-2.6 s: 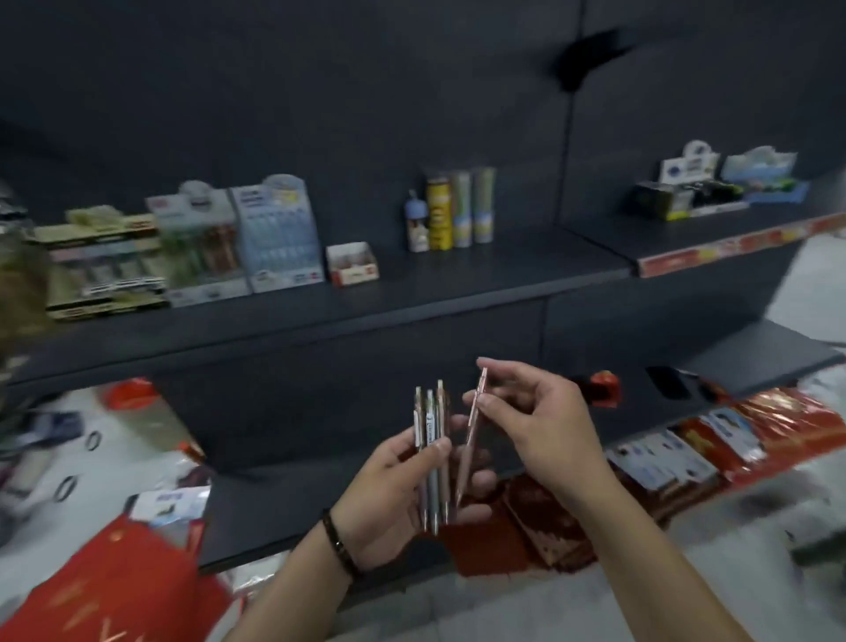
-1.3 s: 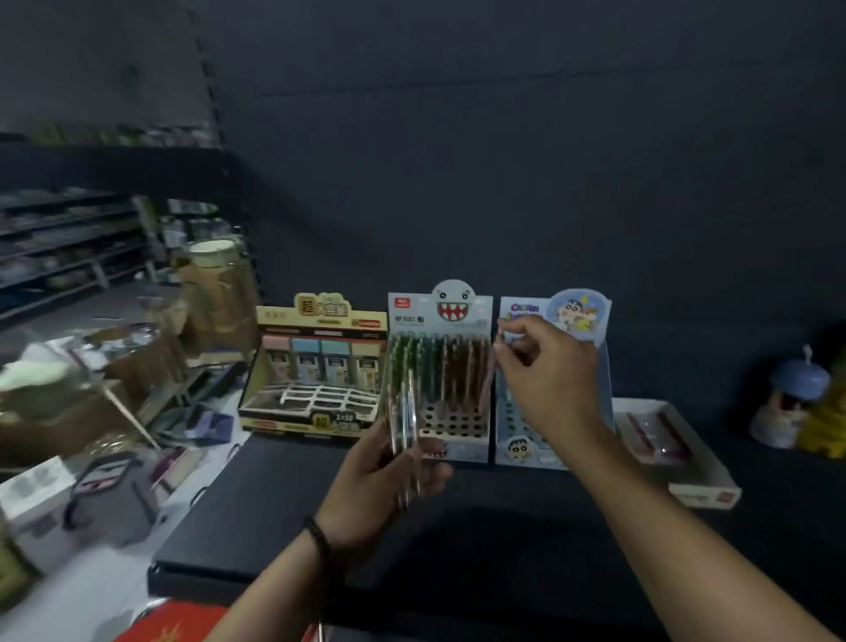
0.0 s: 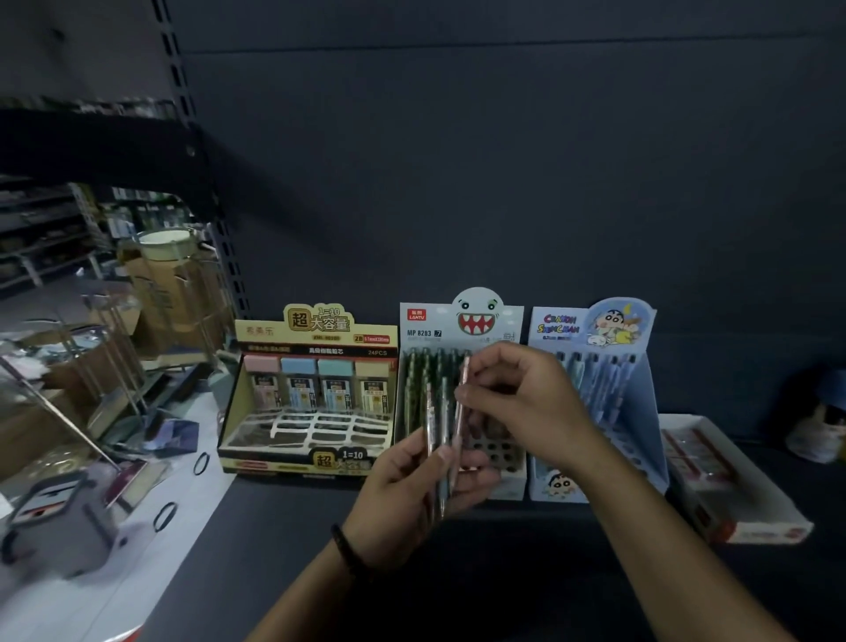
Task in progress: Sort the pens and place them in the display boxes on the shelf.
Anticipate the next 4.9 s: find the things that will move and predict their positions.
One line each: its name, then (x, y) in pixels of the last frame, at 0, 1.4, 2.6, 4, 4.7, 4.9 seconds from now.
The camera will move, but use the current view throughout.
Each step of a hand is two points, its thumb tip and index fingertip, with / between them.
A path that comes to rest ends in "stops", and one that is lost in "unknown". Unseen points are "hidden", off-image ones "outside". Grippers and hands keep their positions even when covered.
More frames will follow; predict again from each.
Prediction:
pink pen: (460, 417) (496, 399) hidden hidden hidden hidden
pink pen: hidden (436, 422) (383, 393) (498, 387) (470, 401) (469, 400)
left hand: (450, 450)/(468, 436) (457, 465)/(458, 430) (389, 417)/(397, 411) (451, 469)/(457, 453) (450, 490)/(469, 488) (448, 497)/(469, 496)
right hand: (461, 391)/(467, 371) (492, 369)/(491, 354) (450, 357)/(448, 349) (507, 349)/(508, 333) (479, 370)/(479, 363) (480, 369)/(479, 364)

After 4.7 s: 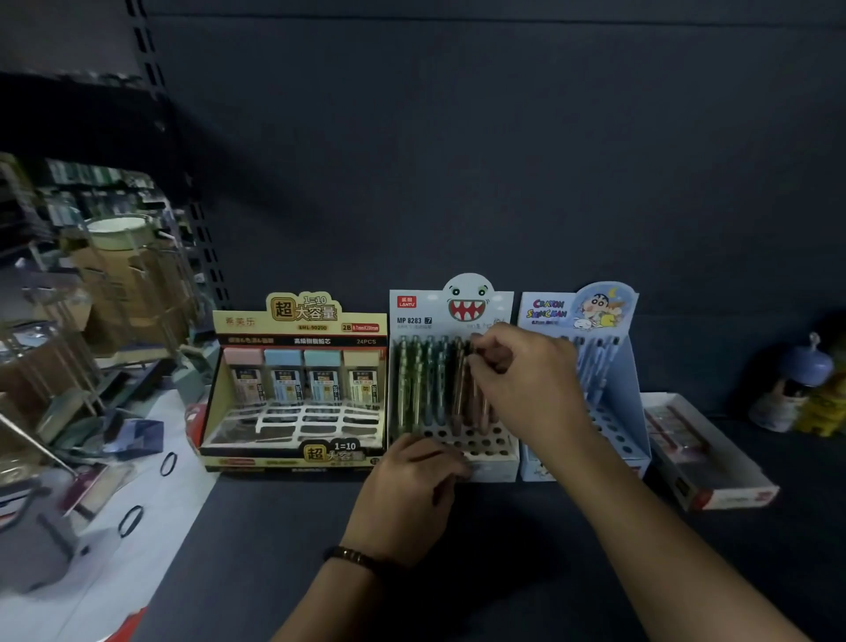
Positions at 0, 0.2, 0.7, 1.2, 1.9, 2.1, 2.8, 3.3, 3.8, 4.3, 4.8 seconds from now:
pink pen: (465, 387) (464, 385) (482, 390) hidden hidden hidden hidden hidden hidden hidden hidden
left hand: (446, 476)/(466, 473) (445, 483)/(466, 480) (449, 488)/(468, 486) outside unknown
right hand: (474, 355)/(474, 348) (474, 354)/(474, 349) (496, 373)/(487, 357) outside unknown

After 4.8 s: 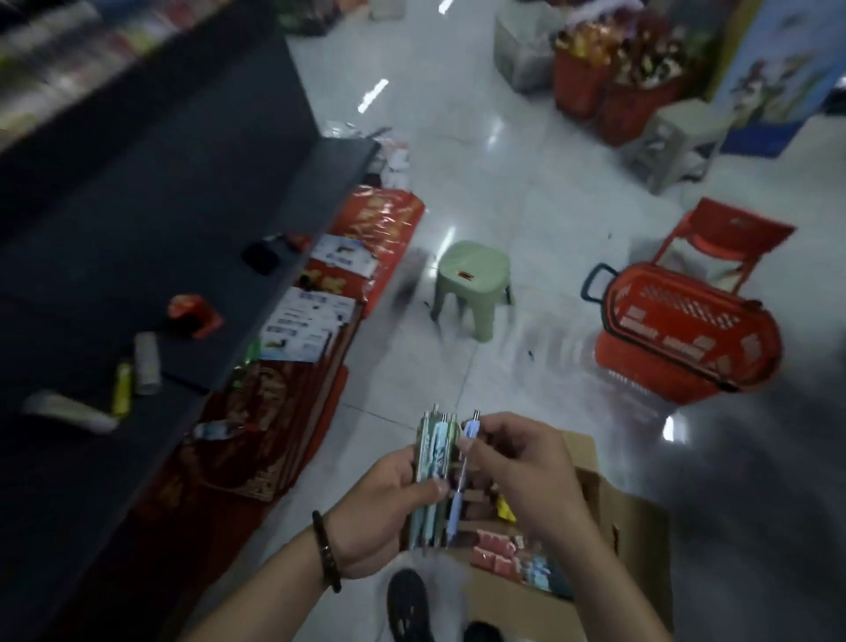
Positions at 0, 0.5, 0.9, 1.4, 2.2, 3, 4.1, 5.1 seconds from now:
bunch of green and blue pens: (432, 477) outside hidden hidden hidden hidden hidden hidden
lavender pen: (463, 474) outside hidden hidden hidden hidden hidden hidden
left hand: (450, 483)/(468, 457) outside unknown
right hand: (463, 444)/(466, 447) outside unknown

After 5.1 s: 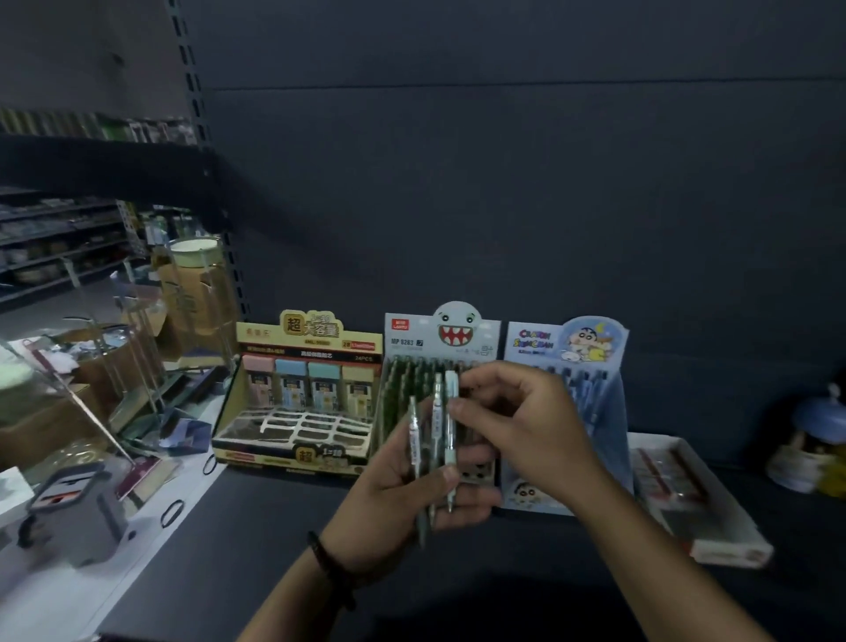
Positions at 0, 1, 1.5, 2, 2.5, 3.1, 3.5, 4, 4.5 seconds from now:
bunch of green and blue pens: (426, 450) (469, 445) (469, 438) (472, 437) hidden hidden hidden hidden hidden
light blue pen: (451, 430) (530, 390) (523, 410) hidden hidden hidden hidden hidden hidden
teal pen: (436, 437) (475, 433) (471, 425) (481, 417) (438, 391) (413, 407) hidden hidden hidden
teal pen: (415, 457) (463, 451) (466, 450) (468, 450) (363, 432) (363, 420) (377, 415) (409, 412) (427, 408)
left hand: (460, 472)/(460, 409) (492, 477)/(496, 456) (492, 460)/(497, 439) (480, 451)/(497, 445) (373, 441)/(393, 434) (363, 441)/(375, 445) (375, 453)/(392, 418) (410, 470)/(392, 443) (419, 489)/(423, 478)
right hand: (452, 402)/(457, 386) (531, 381)/(529, 346) (521, 391)/(514, 376) (484, 379)/(477, 351) (451, 358)/(456, 340) (413, 383)/(410, 378) (424, 373)/(413, 363) (421, 376)/(420, 351) (432, 378)/(433, 378)

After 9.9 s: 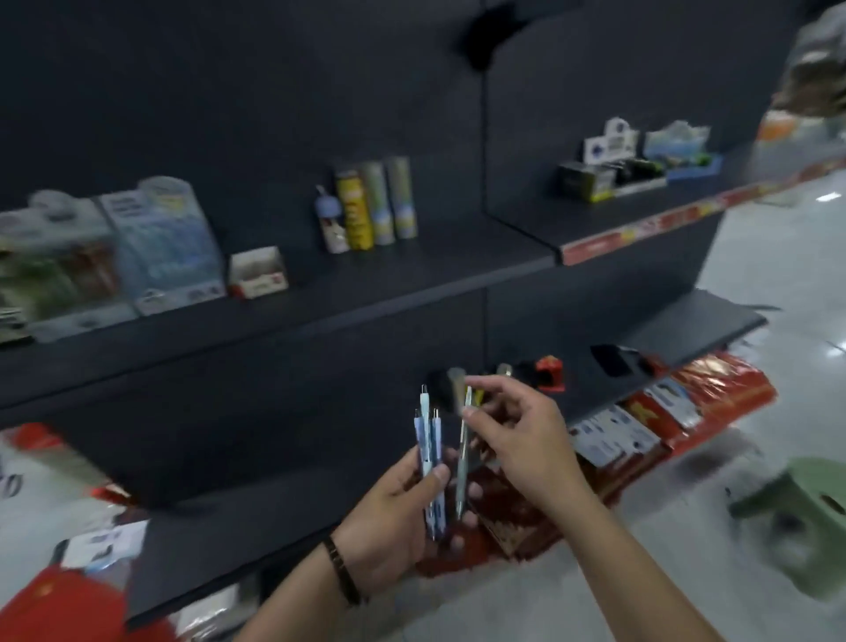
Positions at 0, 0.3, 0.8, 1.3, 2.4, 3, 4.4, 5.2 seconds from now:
bunch of blue pens: (430, 461) (209, 403) (31, 337) outside (68, 258) (146, 262) (154, 259) hidden
teal pen: (464, 450) (225, 372) (67, 266) (35, 259) hidden hidden hidden hidden
lavender pen: hidden hidden hidden outside (89, 251) (173, 218) hidden hidden
lavender pen: hidden hidden hidden hidden hidden hidden (155, 252) (183, 225)
light blue pen: (426, 437) (206, 389) (72, 345) outside (66, 257) (143, 263) (151, 258) (147, 258)
left hand: (449, 471)/(461, 463) (222, 425)/(237, 399) (56, 352)/(58, 334) (7, 318)/(19, 310) (88, 266)/(100, 263) (153, 275)/(166, 278) (153, 277)/(168, 278) (144, 275)/(156, 280)
right hand: (465, 409)/(464, 381) (234, 334)/(229, 310) (73, 236)/(66, 216) (33, 239)/(28, 230) (87, 241)/(77, 223) (177, 210)/(171, 183) (142, 240)/(135, 224) (183, 209)/(181, 196)

